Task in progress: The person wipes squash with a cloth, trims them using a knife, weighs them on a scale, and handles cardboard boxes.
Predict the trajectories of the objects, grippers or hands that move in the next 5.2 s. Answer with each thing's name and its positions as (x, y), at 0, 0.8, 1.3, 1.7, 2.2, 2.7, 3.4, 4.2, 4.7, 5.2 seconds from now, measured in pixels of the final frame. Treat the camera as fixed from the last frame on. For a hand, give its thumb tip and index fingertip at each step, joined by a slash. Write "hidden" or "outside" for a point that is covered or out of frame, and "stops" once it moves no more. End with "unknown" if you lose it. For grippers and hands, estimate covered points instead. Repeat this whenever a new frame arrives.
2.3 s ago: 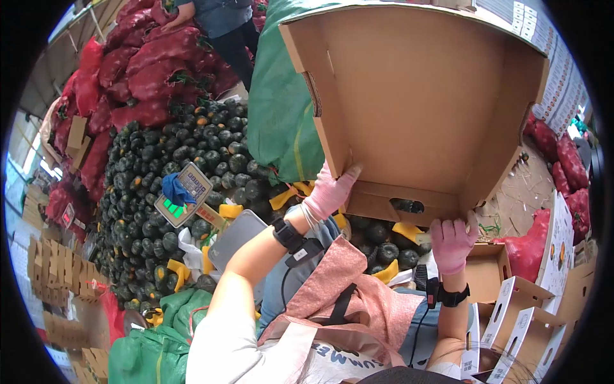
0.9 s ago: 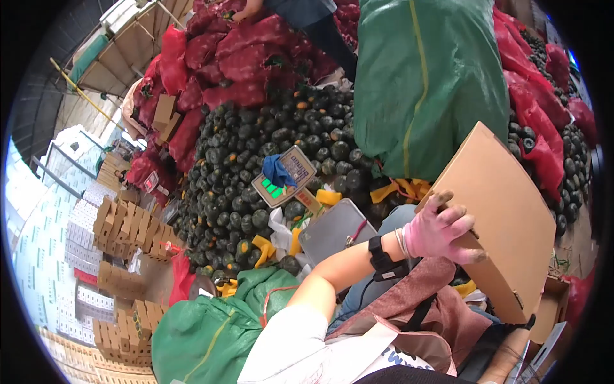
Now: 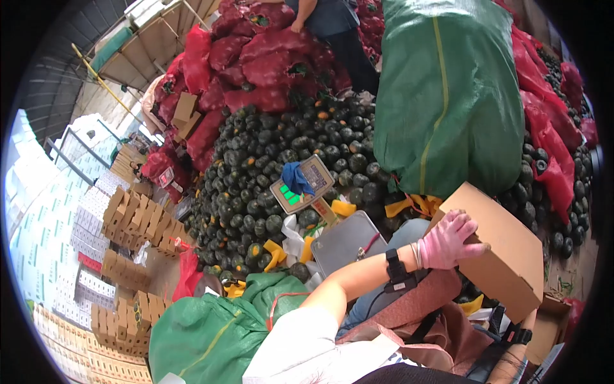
brown cardboard tray box: (494, 248) (506, 230) (489, 214) (432, 122) (398, 180) (411, 175) (392, 180) (422, 124) (480, 158) (481, 175)
small pale-handled knife: hidden hidden hidden (538, 271) (521, 276) (508, 285) (508, 286) (506, 280) hidden hidden
left hand: (464, 256)/(486, 249) (472, 254)/(482, 251) (457, 228)/(460, 215) (380, 178)/(371, 156) (367, 216)/(362, 193) (382, 209)/(370, 188) (363, 216)/(347, 193) (387, 203)/(354, 172) (440, 225)/(437, 196) (433, 234)/(431, 205)
right hand: (529, 291)/(526, 285) (527, 277)/(523, 272) (547, 270)/(537, 256) (539, 268)/(529, 269) (517, 275)/(514, 278) (506, 293)/(508, 281) (506, 291)/(505, 283) (508, 283)/(505, 271) (496, 295)/(497, 281) (504, 290)/(504, 275)

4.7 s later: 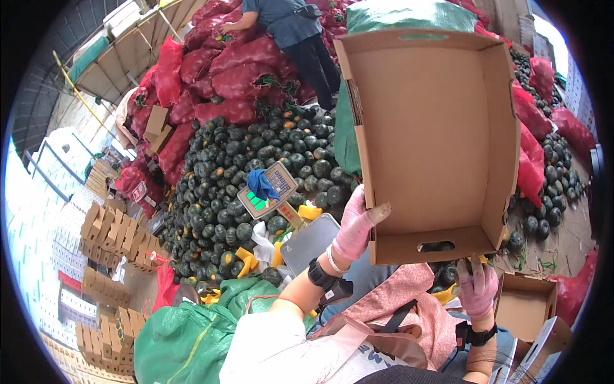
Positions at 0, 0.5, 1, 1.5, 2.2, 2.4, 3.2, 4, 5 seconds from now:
brown cardboard tray box: (432, 149) (436, 166) (425, 177) (531, 239) (533, 262) stops
yellow foam net sleeve: (472, 255) (472, 255) (472, 255) (472, 255) (472, 255) (472, 255) (468, 254) (459, 273) (464, 259)
small pale-handled knife: hidden hidden hidden (527, 258) (511, 287) (512, 320) hidden (474, 274) hidden
left hand: (386, 207)/(385, 184) (383, 218)/(381, 194) (359, 215)/(362, 205) (397, 231)/(392, 211) (395, 248)/(399, 213) (396, 246)/(404, 214) (387, 230)/(390, 215) (383, 225)/(386, 214) (378, 226)/(383, 215)
right hand: (463, 275)/(461, 260) (472, 270)/(468, 255) (473, 281)/(477, 281) (528, 266)/(529, 262) (514, 298)/(512, 281) (513, 328)/(516, 314) (476, 266)/(478, 260) (474, 280)/(476, 271) (467, 286)/(476, 287)

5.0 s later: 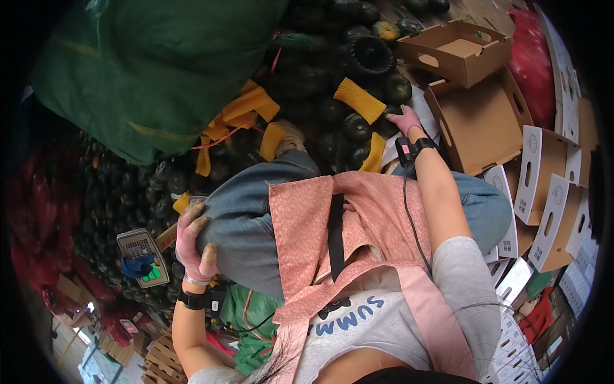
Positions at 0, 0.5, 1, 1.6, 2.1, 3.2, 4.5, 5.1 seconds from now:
dark green squash: (357, 126) (390, 122) (390, 117) (219, 197) (220, 239) hidden (208, 200) (241, 210)
red-handled pruning shears: hidden hidden hidden hidden (239, 225) (239, 225) (232, 226) (217, 214)
blue cloth: (137, 267) (137, 267) (137, 267) (137, 267) (137, 267) (123, 243) (128, 238) (128, 238)
left hand: (213, 246)/(205, 218) (213, 245)/(204, 217) (213, 245)/(204, 215) (184, 222)/(202, 183) (221, 237)/(207, 251) (138, 230)/(126, 244) (260, 214)/(247, 205) (248, 205)/(247, 197)
right hand: (387, 116)/(398, 107) (387, 130)/(400, 111) (391, 120)/(387, 109) (288, 137)/(264, 104) (350, 134)/(344, 114) (341, 149)/(336, 135) (221, 195)/(213, 173) (274, 222)/(243, 168)

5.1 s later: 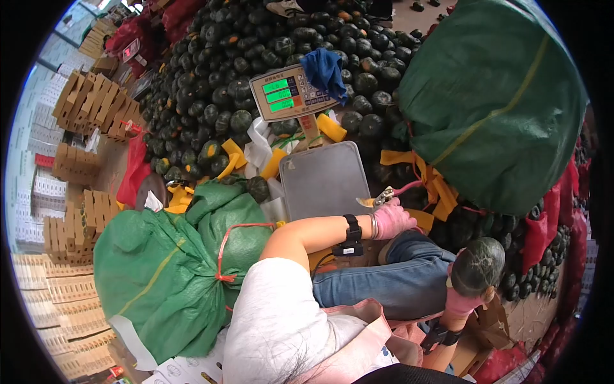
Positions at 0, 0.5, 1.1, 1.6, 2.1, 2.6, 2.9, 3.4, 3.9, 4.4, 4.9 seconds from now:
dark green squash: (478, 266) (477, 271) (479, 268) (474, 266) (471, 266) (457, 252) (458, 252) (459, 255) (461, 252) (413, 254) (319, 208)
red-handled pruning shears: (384, 198) (397, 192) (395, 201) (395, 201) (395, 201) (395, 201) (395, 201) (395, 201) hidden hidden hidden
blue cloth: (324, 73) (324, 73) (330, 70) (381, 59) (313, 67) (312, 77) stops
small pale-handled knife: hidden hidden hidden hidden hidden hidden hidden hidden hidden (462, 268) (468, 368)
left hand: (399, 228)/(404, 226) (406, 219)/(407, 219) (337, 67)/(312, 50) (364, 41)/(354, 30) (312, 82)/(309, 66) (344, 99)/(340, 92) (340, 105)/(336, 92) (336, 90)/(330, 86) (414, 194)/(423, 171) (414, 245)/(425, 231) (323, 200)/(322, 196)
right hand: (489, 291)/(481, 253) (486, 298)/(481, 254) (484, 297)/(483, 244) (481, 296)/(476, 251) (478, 304)/(474, 256) (463, 278)/(471, 232) (461, 279)/(470, 230) (465, 282)/(470, 233) (464, 280)/(471, 230) (441, 259)/(461, 248) (478, 361)/(479, 356)

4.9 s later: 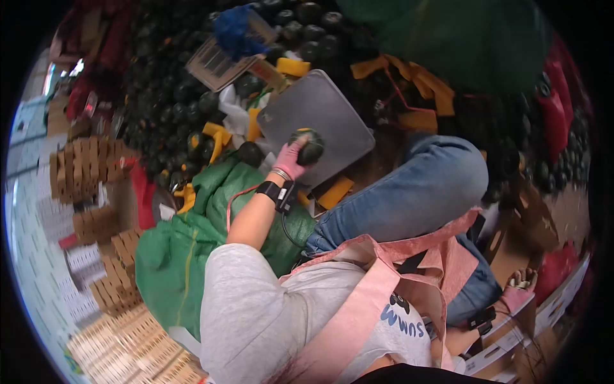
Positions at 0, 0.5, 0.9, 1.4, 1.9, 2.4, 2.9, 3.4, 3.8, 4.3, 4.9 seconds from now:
yellow foam net sleeve: (479, 171) (479, 171) (479, 171) (488, 174) (509, 188) stops
dark green squash: (306, 147) (311, 131) hidden hidden hidden hidden hidden hidden hidden hidden hidden
green squash with orange patch: hidden hidden hidden hidden hidden (436, 91) (412, 115) (414, 112) (414, 104) (429, 96) (404, 60)
dark green squash: hidden hidden hidden hidden hidden hidden hidden hidden (446, 133) (452, 129) (411, 81)
small pale-handled knife: (522, 282) (502, 264) (512, 213) (490, 186) (466, 162) hidden hidden hidden hidden hidden hidden
left hand: (304, 137)/(305, 134) (312, 136)/(311, 119) (286, 145)/(285, 121) (311, 139)/(296, 120) (336, 127)/(319, 106) (440, 106)/(448, 88) (414, 105)/(411, 108) (413, 109)/(412, 110) (411, 99)/(413, 103) (423, 82)/(436, 98) (403, 60)/(425, 71)
right hand: (531, 272)/(531, 266) (513, 258)/(511, 253) (511, 213)/(507, 207) (494, 187)/(493, 189) (458, 161)/(469, 159) (457, 153)/(475, 150) (475, 127)/(467, 128) (471, 135)/(478, 131) (456, 133)/(462, 138) (449, 122)/(447, 130) (444, 183)/(442, 181)

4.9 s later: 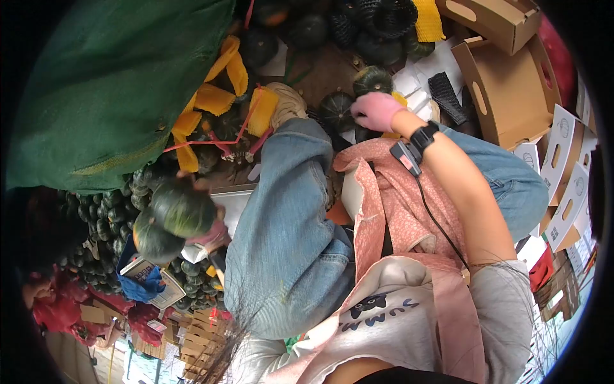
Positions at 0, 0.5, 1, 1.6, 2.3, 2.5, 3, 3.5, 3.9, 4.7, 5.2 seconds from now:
green squash with orange patch: (156, 237) hidden hidden (201, 346) (355, 262) (350, 256) (375, 236) hidden hidden hidden hidden
dark green squash: (183, 207) (172, 359) (198, 354) (226, 303) (410, 243) (471, 145) hidden hidden hidden hidden hidden
dark green squash: hidden (380, 126) (374, 132) (413, 127) hidden hidden hidden hidden hidden hidden hidden
dark green squash: (337, 110) (337, 110) (337, 110) (337, 110) (337, 110) (337, 110) (337, 110) (337, 110) (344, 114) (361, 123) hidden
left hand: (157, 230)/(170, 168) (169, 355)/(151, 323) (204, 340)/(192, 306) (203, 335)/(194, 304) (313, 302)/(361, 221) (336, 293)/(361, 215) (373, 244)/(365, 197) (254, 343)/(246, 317) (264, 327)/(277, 316) (280, 337)/(281, 318) (280, 333)/(280, 320)
right hand: (357, 119)/(355, 114) (375, 88)/(372, 81) (377, 141)/(377, 115) (406, 115)/(410, 104) (418, 250)/(391, 223) (511, 124)/(478, 106) (430, 230)/(408, 190) unknown

